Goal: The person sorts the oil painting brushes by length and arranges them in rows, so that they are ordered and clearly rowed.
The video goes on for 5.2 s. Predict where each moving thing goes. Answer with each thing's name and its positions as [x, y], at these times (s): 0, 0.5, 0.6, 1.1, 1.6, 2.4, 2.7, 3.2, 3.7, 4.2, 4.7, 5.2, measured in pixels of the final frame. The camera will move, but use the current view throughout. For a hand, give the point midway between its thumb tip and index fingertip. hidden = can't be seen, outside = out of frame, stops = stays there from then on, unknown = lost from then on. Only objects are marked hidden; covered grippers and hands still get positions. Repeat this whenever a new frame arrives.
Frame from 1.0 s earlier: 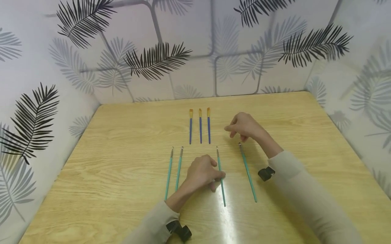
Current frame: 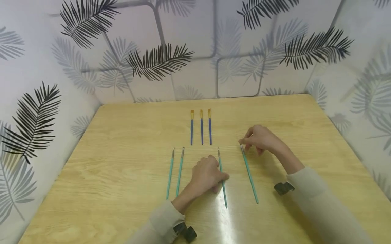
thin teal paintbrush: [222, 178] [222, 179] [222, 178] [223, 180] [222, 180] [216, 177] [218, 177] [213, 174] [206, 173] [201, 175] [196, 176] [194, 177]
teal paintbrush with wider tip: [249, 174] [249, 174] [249, 174] [249, 174] [249, 174] [250, 173] [250, 173] [249, 169] [238, 167] [226, 169] [218, 172] [210, 175]
left hand: [222, 171] [222, 172] [221, 172] [218, 174] [218, 173] [216, 167] [218, 166] [213, 163] [206, 163] [201, 164] [197, 167] [194, 170]
right hand: [240, 140] [241, 144] [241, 145] [244, 150] [245, 158] [248, 165] [246, 166] [244, 158] [234, 155] [224, 157] [217, 159] [209, 162]

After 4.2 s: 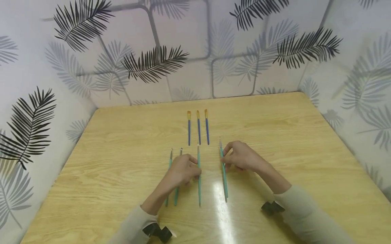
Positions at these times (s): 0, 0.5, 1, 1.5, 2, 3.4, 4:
thin teal paintbrush: [199, 175] [194, 176] [192, 177] stops
teal paintbrush with wider tip: [224, 168] [216, 171] [207, 175] [203, 175] [201, 175] stops
left hand: [199, 164] [194, 166] [192, 170] [190, 169] stops
right hand: [221, 156] [214, 158] [206, 162] [202, 165] stops

